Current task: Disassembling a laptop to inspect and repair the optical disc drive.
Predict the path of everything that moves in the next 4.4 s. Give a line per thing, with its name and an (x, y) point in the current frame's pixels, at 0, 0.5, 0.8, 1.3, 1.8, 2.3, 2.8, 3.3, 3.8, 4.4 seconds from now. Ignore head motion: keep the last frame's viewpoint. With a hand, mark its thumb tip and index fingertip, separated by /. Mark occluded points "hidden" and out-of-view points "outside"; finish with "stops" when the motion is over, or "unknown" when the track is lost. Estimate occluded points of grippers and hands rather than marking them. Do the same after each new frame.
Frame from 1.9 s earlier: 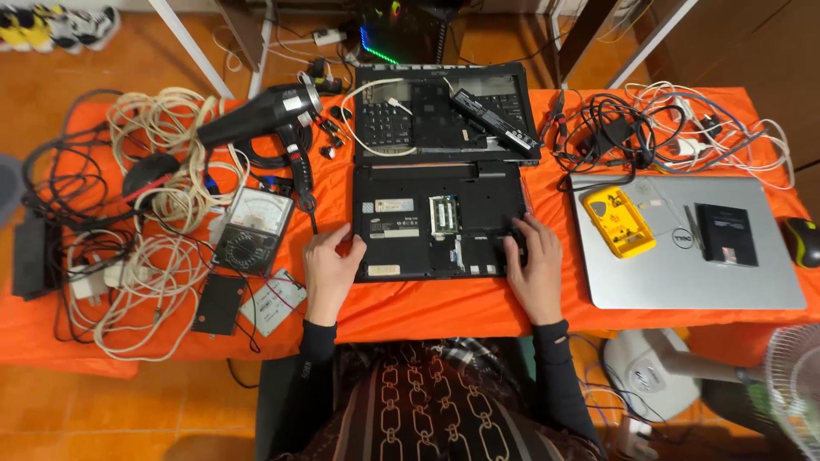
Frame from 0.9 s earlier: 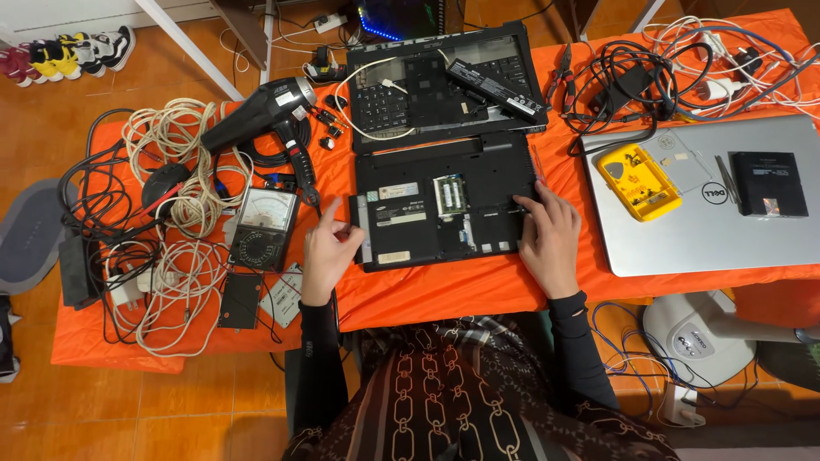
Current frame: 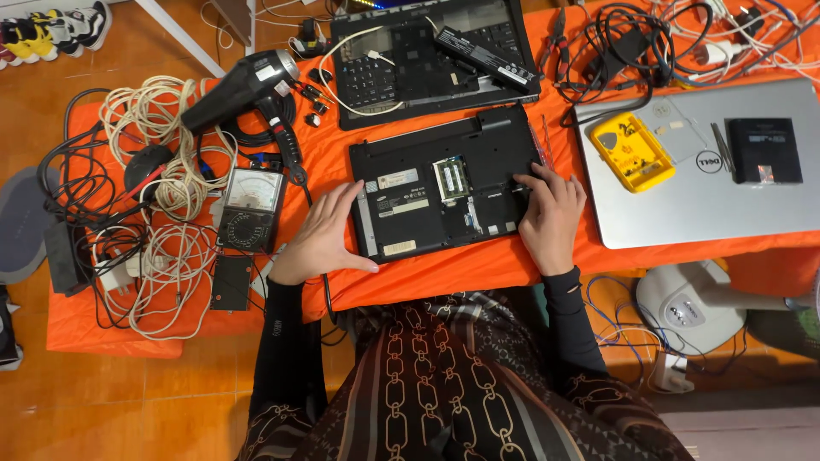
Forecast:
silver optical disc drive: (365, 225) (357, 219) (344, 221) (344, 221) (339, 221) (301, 218) (368, 104) (398, 83) (403, 77) (398, 73)
left hand: (377, 272)/(359, 182) (360, 261)/(350, 180) (332, 267)/(323, 189) (342, 266)/(340, 182) (328, 268)/(327, 188) (294, 261)/(279, 188) (374, 159)/(327, 92) (398, 134)/(335, 76) (394, 135)/(346, 76) (395, 127)/(351, 75)
right hand: (537, 196)/(520, 179) (530, 194)/(514, 179) (531, 191)/(514, 177) (531, 193)/(513, 178) (532, 193)/(515, 177) (534, 191)/(517, 176) (454, 106)/(457, 72) (424, 93)/(416, 88) (429, 97)/(423, 86) (427, 107)/(420, 91)

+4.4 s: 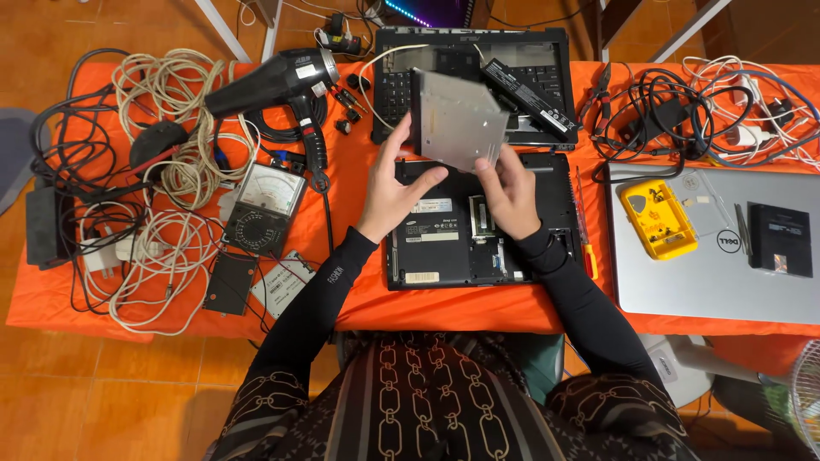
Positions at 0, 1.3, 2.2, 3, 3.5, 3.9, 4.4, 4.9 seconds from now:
silver optical disc drive: (459, 120) (448, 172) (456, 161) (448, 134) stops
left hand: (444, 173)/(409, 113) (459, 229)/(420, 129) (455, 206)/(454, 168) (442, 182)/(417, 123) (446, 182)/(420, 125) (446, 182)/(421, 126) (425, 164)/(420, 125) (416, 157)/(417, 124)
right hand: (483, 161)/(476, 141) (446, 200)/(455, 142) (456, 184)/(476, 133) (485, 156)/(475, 158) (488, 156)/(482, 165) stops

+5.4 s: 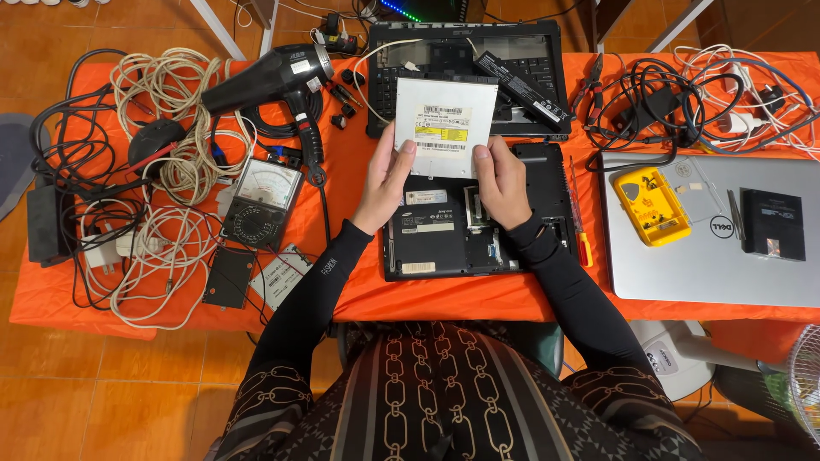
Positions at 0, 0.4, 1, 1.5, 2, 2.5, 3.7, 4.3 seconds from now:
left hand: (411, 146)/(411, 114) (396, 142)/(401, 117) stops

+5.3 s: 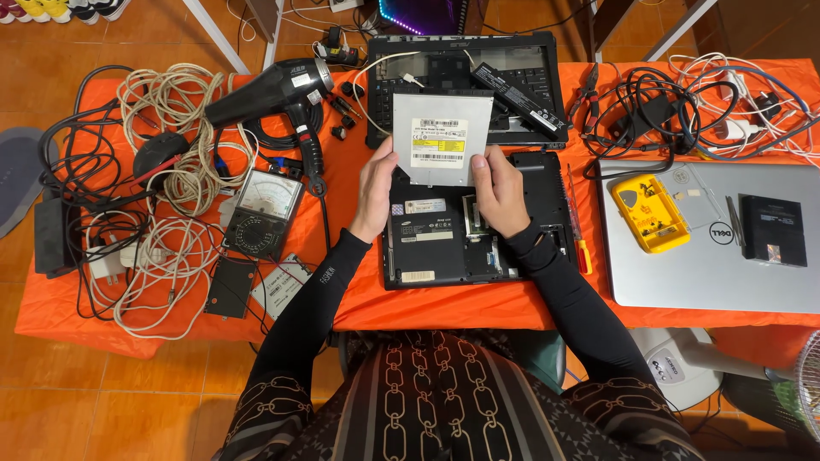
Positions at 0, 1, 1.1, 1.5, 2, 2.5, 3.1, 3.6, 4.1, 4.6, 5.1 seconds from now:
silver optical disc drive: (439, 137) (430, 146) (416, 147) (410, 154) (427, 171) (431, 171) (433, 168) (428, 170) (427, 178) (424, 179) (411, 180)
left hand: (391, 155)/(407, 129) (431, 186)/(373, 116) (428, 182)/(363, 116) (423, 180)/(364, 114) (435, 208)/(393, 111) (439, 215)/(402, 116) (437, 214)/(407, 118) (434, 214)/(405, 129) (430, 220)/(415, 139) (425, 222)/(408, 129) (390, 192)/(397, 120)
right hand: (477, 157)/(471, 161) (459, 167)/(458, 151) (446, 176)/(444, 157) (437, 191)/(432, 168) (432, 224)/(439, 142) (430, 230)/(439, 141) (432, 223)/(441, 137) (429, 226)/(434, 141) (426, 229)/(431, 148) (425, 231)/(432, 151) (427, 223)/(426, 159)

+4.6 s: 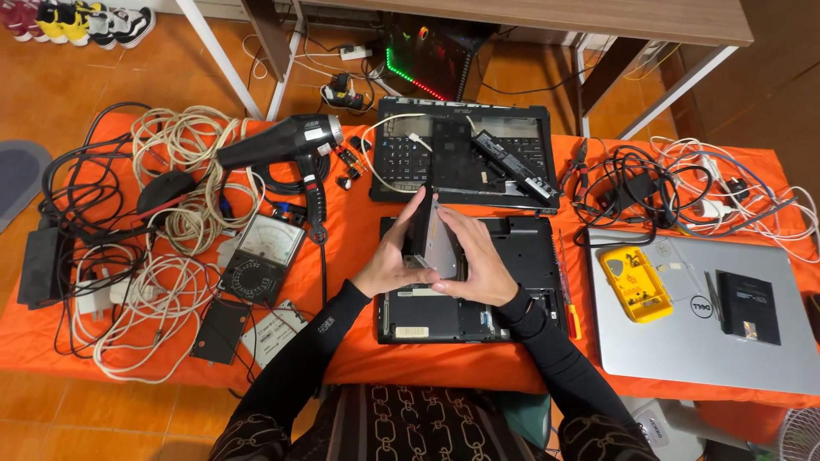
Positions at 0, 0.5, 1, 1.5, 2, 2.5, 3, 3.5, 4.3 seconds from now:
silver optical disc drive: (434, 238) (421, 238) (417, 239) (418, 236) (414, 232) (424, 225) (437, 228) (438, 226) (414, 221)
left hand: (435, 282)/(422, 189) (405, 253)/(412, 179) (399, 228)/(424, 184) (394, 218)/(426, 192) (383, 218)/(423, 201) (421, 244)/(412, 176) (436, 267)/(412, 178) (436, 269)/(428, 188) (383, 221)/(425, 206)
right hand: (431, 288)/(442, 211) (434, 280)/(436, 217) (424, 284)/(434, 217) (426, 276)/(438, 214) (425, 274)/(434, 214) (433, 292)/(441, 206) (434, 290)/(444, 209) (431, 287)/(447, 204) (429, 272)/(426, 224)

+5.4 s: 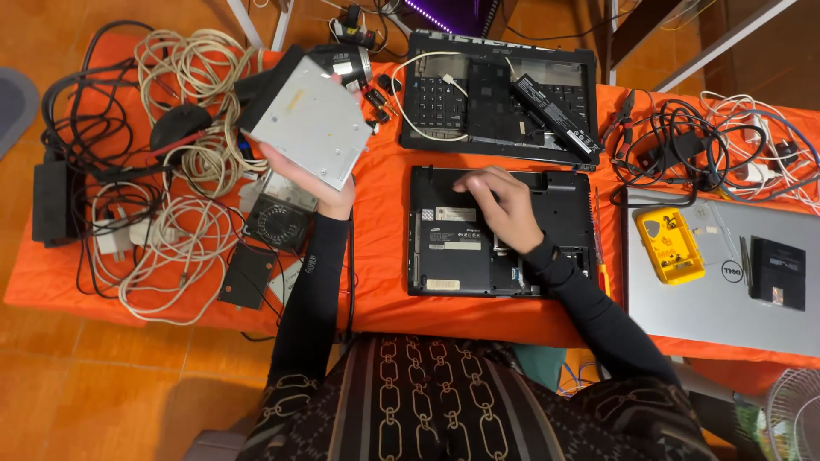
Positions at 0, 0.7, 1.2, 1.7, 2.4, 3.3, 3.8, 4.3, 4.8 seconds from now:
silver optical disc drive: (307, 122) (300, 125) (271, 129) (308, 127) (348, 137) (345, 135) (343, 133) (348, 132) (350, 132)
black hair dryer: (331, 69) (318, 72) (347, 53) (497, 111) (532, 156) (520, 158) stops
left hand: (273, 146)/(306, 83) (232, 143)/(265, 92) (253, 132)/(287, 76) (260, 150)/(283, 93) (308, 147)/(341, 108) (312, 149)/(339, 107) (311, 146)/(339, 107) (319, 144)/(344, 106) (319, 145)/(349, 104)
right hand: (470, 182)/(464, 185) (326, 135)/(340, 116) (356, 108)/(378, 83) (485, 171)/(492, 149) (497, 208)/(506, 188) (485, 219)/(487, 192) stops

